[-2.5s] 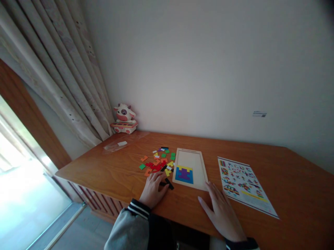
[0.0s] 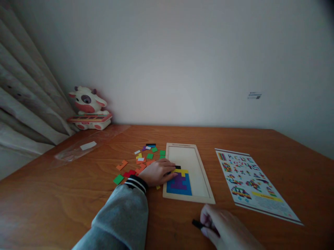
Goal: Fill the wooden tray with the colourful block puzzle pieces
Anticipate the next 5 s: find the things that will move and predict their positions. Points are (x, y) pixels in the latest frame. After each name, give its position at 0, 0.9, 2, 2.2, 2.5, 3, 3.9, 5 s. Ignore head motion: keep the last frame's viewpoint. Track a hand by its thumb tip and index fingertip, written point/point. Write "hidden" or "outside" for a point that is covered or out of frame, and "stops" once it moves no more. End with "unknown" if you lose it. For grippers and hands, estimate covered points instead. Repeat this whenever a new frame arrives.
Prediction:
black bar piece: (199, 224) (193, 187) stops
left hand: (176, 176)/(178, 171) (176, 181)/(177, 172) (154, 155)/(154, 147) (146, 153)/(147, 147) (150, 164)/(150, 158) (153, 170)/(154, 165) (148, 161)/(151, 158) (153, 167)/(157, 166)
right hand: (208, 227)/(201, 221) (192, 187)/(190, 178) (199, 158)/(199, 155) stops

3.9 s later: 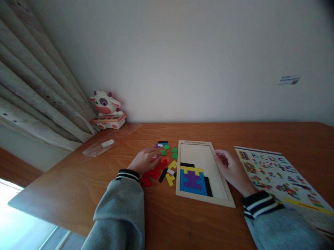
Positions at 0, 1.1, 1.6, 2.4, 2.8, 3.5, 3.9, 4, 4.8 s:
black bar piece: (163, 175) (164, 170) (163, 170) (164, 168) (161, 166) (197, 173) (206, 164) (207, 163) (207, 168)
left hand: (160, 158)/(163, 155) (165, 164)/(169, 163) (165, 163)/(169, 159) (165, 171)/(170, 166) (164, 168)/(170, 165) (188, 179)/(192, 175) (186, 175)/(191, 171) (185, 176)/(190, 174) (187, 178)/(192, 176)
right hand: (215, 156)/(214, 153) (214, 157)/(213, 153) (214, 157)/(214, 153) (214, 157)/(213, 153) (214, 157)/(213, 153) (193, 177)/(191, 175) (213, 164)/(210, 164) (215, 163)/(212, 163) (209, 161)/(207, 159)

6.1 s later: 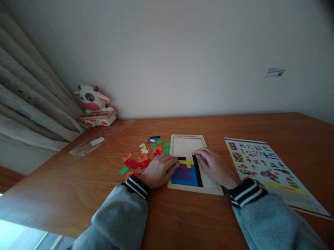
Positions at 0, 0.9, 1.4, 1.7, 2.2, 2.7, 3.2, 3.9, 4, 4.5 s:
black bar piece: (181, 158) (181, 158) (179, 153) (179, 153) (179, 152) (179, 152) (179, 152) (181, 151) stops
black bar piece: (156, 138) (156, 138) (156, 138) (156, 138) (156, 138) (156, 138) (179, 138) (190, 149) (189, 150) (188, 152)
left hand: (178, 168)/(181, 163) (178, 169)/(180, 163) (178, 169)/(180, 158) (179, 169)/(180, 157) (156, 140)/(158, 135) (157, 143)/(156, 139) (179, 143)/(179, 142) (179, 159)/(182, 153) (180, 161)/(183, 155) (182, 163)/(183, 157)
right hand: (198, 156)/(193, 155) (197, 160)/(191, 155) (197, 160)/(190, 155) (197, 159)/(190, 156) (196, 159)/(191, 155) (198, 156)/(194, 153) (200, 153)/(197, 150) (196, 149)/(194, 150) stops

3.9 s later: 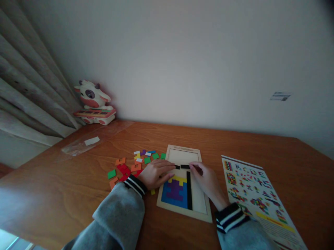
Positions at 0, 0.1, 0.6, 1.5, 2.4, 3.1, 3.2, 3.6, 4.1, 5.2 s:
black bar piece: (176, 167) (176, 167) (177, 166) (182, 169) stops
black bar piece: (188, 180) (188, 180) (188, 180) (188, 180) (190, 182) (193, 184) (193, 185) stops
black bar piece: (186, 167) (185, 167) (183, 170) (190, 172) (191, 172) (189, 173) stops
left hand: (173, 176)/(177, 169) (173, 178)/(178, 171) (175, 180)/(177, 173) (180, 185)/(185, 175) stops
right hand: (191, 166)/(189, 165) (191, 167)/(189, 167) (190, 168)/(187, 168) (189, 174)/(188, 168) (192, 177)/(189, 169) (191, 202)/(187, 181) stops

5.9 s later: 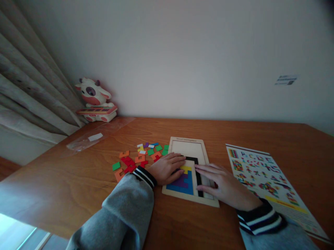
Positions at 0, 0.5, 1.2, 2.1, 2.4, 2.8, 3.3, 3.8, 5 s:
small white block: (151, 147) (151, 147) (153, 148) (189, 172) (189, 175) (190, 174) (193, 171) (194, 183) (196, 191)
left hand: (183, 173)/(189, 164) (169, 156)/(172, 151) (154, 148)/(154, 148) (187, 173)/(189, 171) (188, 178)/(190, 175) (190, 178)/(190, 176) (189, 176)/(193, 172) (188, 177)/(192, 174) (152, 149)/(153, 148)
right hand: (198, 187)/(193, 169) (200, 179)/(195, 168) (207, 166)/(205, 158) (197, 174)/(196, 171) (192, 177)/(193, 175) (192, 177)/(192, 174) (196, 171)/(193, 169) (193, 178)/(194, 179) (197, 175)/(195, 175)

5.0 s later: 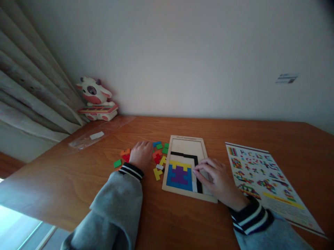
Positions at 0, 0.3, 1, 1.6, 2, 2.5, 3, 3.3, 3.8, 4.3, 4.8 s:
small white block: hidden hidden (184, 173) (195, 165) (194, 169) (194, 176) (194, 179) stops
left hand: (152, 147)/(153, 146) (146, 149)/(145, 149) (184, 171)/(184, 164) (188, 180)/(191, 167) (188, 183)/(189, 171) (188, 182)/(190, 171) (188, 182)/(189, 171) (188, 182)/(189, 171) (187, 175)/(188, 169) (140, 145)/(142, 145) (143, 145)/(143, 143)
right hand: (196, 172)/(194, 172) (200, 166)/(198, 166) (194, 174)/(192, 168) (197, 169)/(194, 163) (196, 170)/(193, 168) (193, 174)/(193, 173) (200, 169)/(195, 167) (200, 168)/(195, 165) (198, 168)/(195, 168) (198, 168)/(196, 166) (202, 164)/(199, 162)

